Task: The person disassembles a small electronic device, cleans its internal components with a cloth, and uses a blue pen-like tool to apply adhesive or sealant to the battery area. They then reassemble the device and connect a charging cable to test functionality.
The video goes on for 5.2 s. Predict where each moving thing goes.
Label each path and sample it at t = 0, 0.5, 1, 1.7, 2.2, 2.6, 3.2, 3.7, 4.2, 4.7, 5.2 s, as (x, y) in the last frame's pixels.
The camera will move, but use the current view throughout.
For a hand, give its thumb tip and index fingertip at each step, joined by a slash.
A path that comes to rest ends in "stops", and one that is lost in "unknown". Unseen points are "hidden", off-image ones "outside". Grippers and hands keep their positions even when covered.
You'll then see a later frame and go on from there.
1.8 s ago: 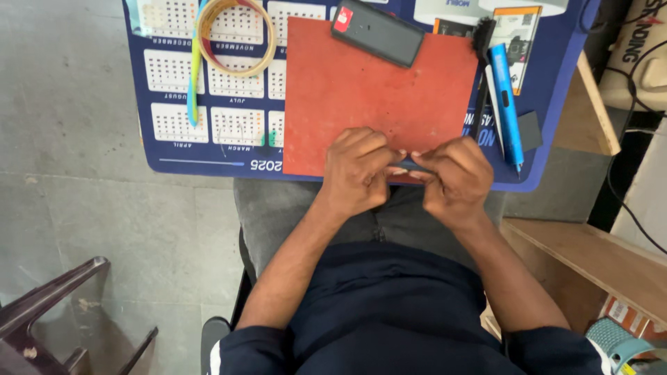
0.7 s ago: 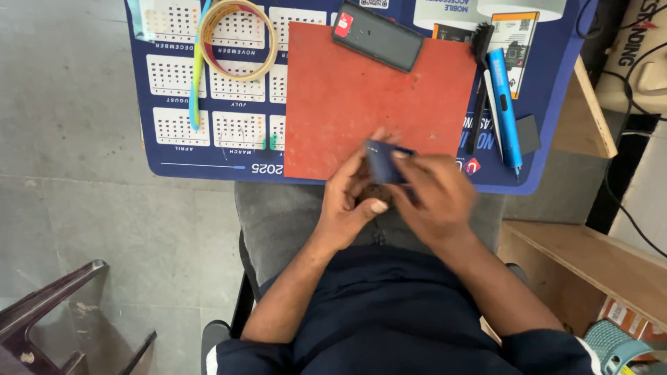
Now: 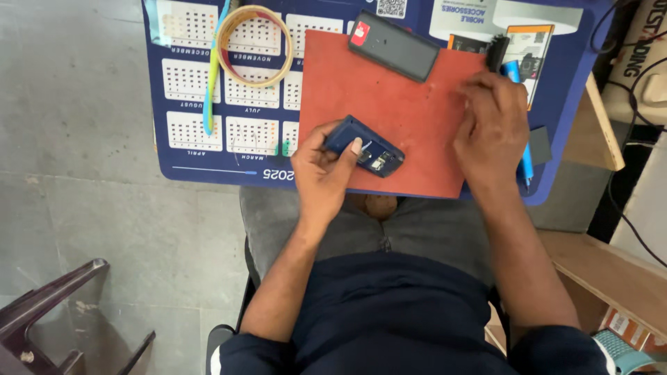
dark blue phone body: (365, 147) (365, 157) (393, 164) (397, 169) (397, 169) (397, 169) (397, 169) (394, 167) (396, 164) (401, 164) (405, 167)
black phone back cover: (394, 47) (394, 47) (389, 54) (404, 124) (407, 124) (413, 124) (406, 121) stops
red SIM card: (360, 33) (360, 33) (363, 30) hidden hidden hidden hidden (370, 117) stops
blue pen-shaped electric screwdriver: (520, 123) (520, 123) (520, 123) (520, 123) (520, 123) (515, 120) (564, 108) (579, 126) (529, 169) (524, 170) (509, 166)
left hand: (353, 143)/(344, 125) (354, 144)/(341, 124) (378, 181)/(369, 134) (379, 130)/(380, 126) (390, 129)/(391, 122) (387, 125)/(392, 118) (394, 114)/(401, 105) (377, 140)/(365, 144) (403, 175)/(383, 168) (400, 172)/(391, 165) (397, 172)/(390, 165)
right hand: (469, 103)/(460, 93) (445, 138)/(464, 84) (412, 94)/(415, 47) (459, 143)/(469, 99) (522, 135)/(538, 106) (493, 134)/(514, 119) (544, 118)/(558, 109) (557, 122)/outside (499, 172)/(622, 158) (496, 173)/(617, 157) (490, 165)/(594, 146)

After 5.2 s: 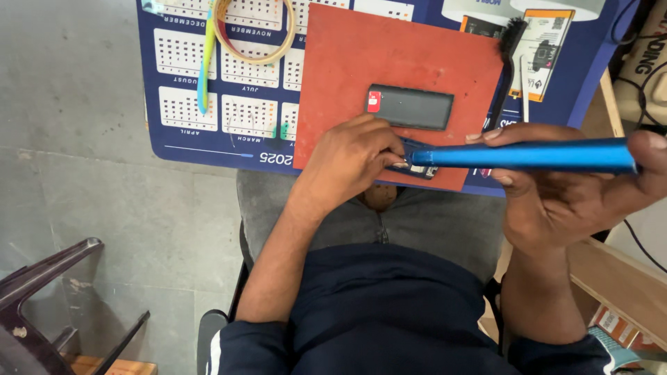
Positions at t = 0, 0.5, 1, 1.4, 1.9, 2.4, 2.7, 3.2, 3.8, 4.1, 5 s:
blue pen-shaped electric screwdriver: (524, 156) (534, 155) (514, 159) (508, 167) (474, 177) (425, 211) (432, 204) (439, 203) (434, 204) (458, 192) (564, 130)
left hand: (399, 160)/(392, 153) (399, 160)/(394, 152) (402, 163)/(392, 154) (381, 180)/(385, 129) (384, 173)/(387, 127) (384, 172)/(386, 128) (380, 173)/(383, 129) (383, 170)/(384, 126) (383, 170)/(389, 126) (383, 170)/(390, 126) (381, 172)/(382, 129)
right hand: (496, 157)/(611, 140) (505, 153)/(625, 130) (489, 160)/(605, 147) (482, 168)/(594, 152) (459, 178)/(551, 160) (410, 201)/(456, 202) (408, 195)/(459, 199) (416, 193)/(475, 195) (422, 191)/(479, 197) (444, 187)/(525, 183) (545, 130)/outside

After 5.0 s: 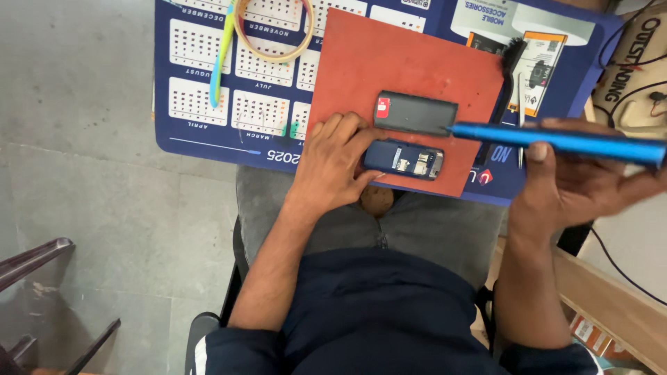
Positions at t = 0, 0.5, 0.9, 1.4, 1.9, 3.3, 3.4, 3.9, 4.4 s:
blue pen-shaped electric screwdriver: (560, 142) (516, 122) (533, 135) (534, 143) (509, 150) (465, 167) (464, 167) (472, 166) (547, 160)
left hand: (380, 177)/(384, 135) (392, 148)/(390, 128) (404, 142)/(403, 135) (407, 143)/(399, 137) (389, 161)/(389, 130) (385, 161)/(382, 140) (387, 161)/(383, 140) (390, 183)/(386, 140) (387, 181)/(382, 154)
right hand: (537, 144)/outside (503, 131)/(616, 113) (514, 139)/(632, 131) (510, 149)/(634, 135) (485, 155)/(600, 133) (437, 169)/(514, 162) (435, 170)/(509, 163) (447, 171)/(526, 164) (508, 160)/(530, 143)

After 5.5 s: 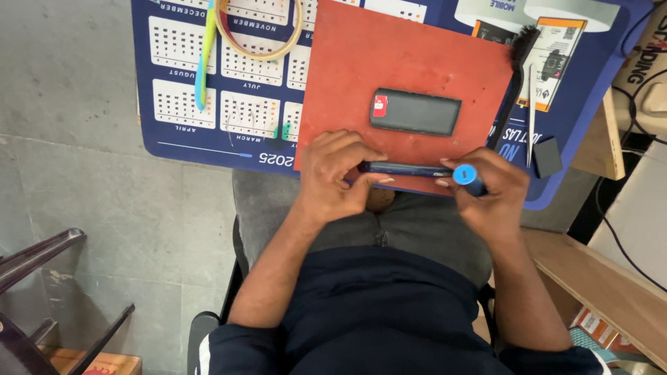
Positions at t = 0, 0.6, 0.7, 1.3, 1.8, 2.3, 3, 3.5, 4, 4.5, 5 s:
dark blue phone body: (406, 169) (420, 167) (410, 164) (398, 165) (383, 156) (391, 158) (391, 158) (391, 158) (382, 154) stops
blue pen-shaped electric screwdriver: (469, 180) (494, 180) (513, 172) (559, 139) (508, 87) (535, 105) (535, 109) (536, 112) (535, 140) (494, 147) (494, 167)
left hand: (385, 175)/(379, 159) (418, 166)/(413, 139) (416, 166)/(412, 137) (396, 168)/(412, 150) (382, 137)/(378, 130) (400, 122)/(396, 115) (397, 126)/(398, 118) (396, 127)/(393, 123) (401, 163)/(401, 158) (408, 164)/(405, 160) (408, 162)/(405, 158)
right hand: (445, 177)/(451, 165) (450, 186)/(461, 168) (471, 166)/(482, 157) (568, 133)/(656, 121) (525, 78)/(627, 71) (530, 98)/(663, 96) (526, 105)/(665, 98) (528, 106)/(666, 97) (515, 129)/(618, 122) (466, 154)/(526, 127) (457, 163)/(530, 158)

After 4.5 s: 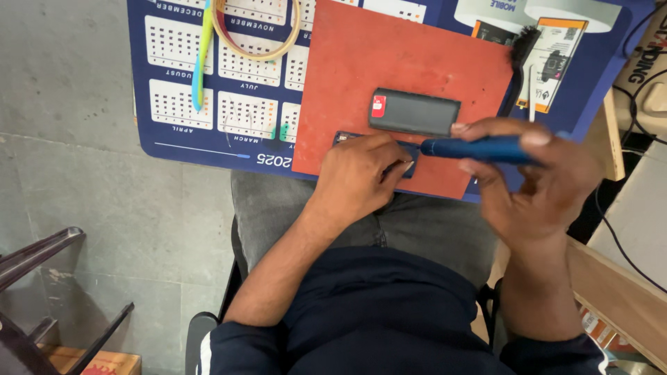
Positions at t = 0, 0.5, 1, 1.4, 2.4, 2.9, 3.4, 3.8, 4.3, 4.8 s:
blue pen-shaped electric screwdriver: (494, 149) (493, 170) (487, 172) (517, 162) (517, 186) (478, 208) (474, 205) (468, 213) (469, 216) (544, 98)
left hand: (407, 164)/(404, 161) (407, 162)/(405, 159) (406, 161)/(405, 158) (411, 163)/(406, 160) (397, 161)/(402, 149) (381, 161)/(387, 136) (382, 160)/(389, 134) (378, 157)/(381, 138) (378, 179)/(381, 140) (368, 166)/(358, 147)
right hand: (465, 155)/(525, 129) (457, 164)/(530, 161) (451, 167)/(524, 166) (496, 156)/(609, 155) (496, 180)/(599, 172) (446, 199)/(510, 205) (443, 198)/(508, 206) (443, 199)/(491, 222) (450, 206)/(508, 228) (535, 90)/(556, 35)

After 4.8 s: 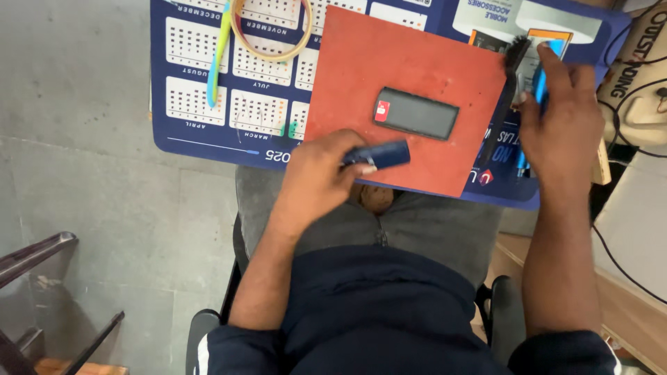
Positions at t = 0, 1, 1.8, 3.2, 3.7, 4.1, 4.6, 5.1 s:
dark blue phone body: (371, 157) (351, 104) (358, 104) (353, 104) (352, 105) (356, 109) (358, 110) (361, 110)
red SIM card: (382, 110) (399, 114) (358, 125) hidden hidden (361, 138) stops
left hand: (370, 168)/(360, 149) (316, 110)/(357, 78) (313, 109)/(365, 87) (304, 116)/(360, 85) (305, 121)/(357, 82) (306, 117)/(359, 89) (313, 120)/(363, 89) (319, 123)/(365, 93)
right hand: (526, 98)/(544, 48) (406, 118)/(409, 108) (369, 141)/(359, 121) (375, 155)/(356, 120) (374, 160)/(356, 126) (375, 148)/(364, 120) (379, 145)/(374, 131) (382, 136)/(368, 127)

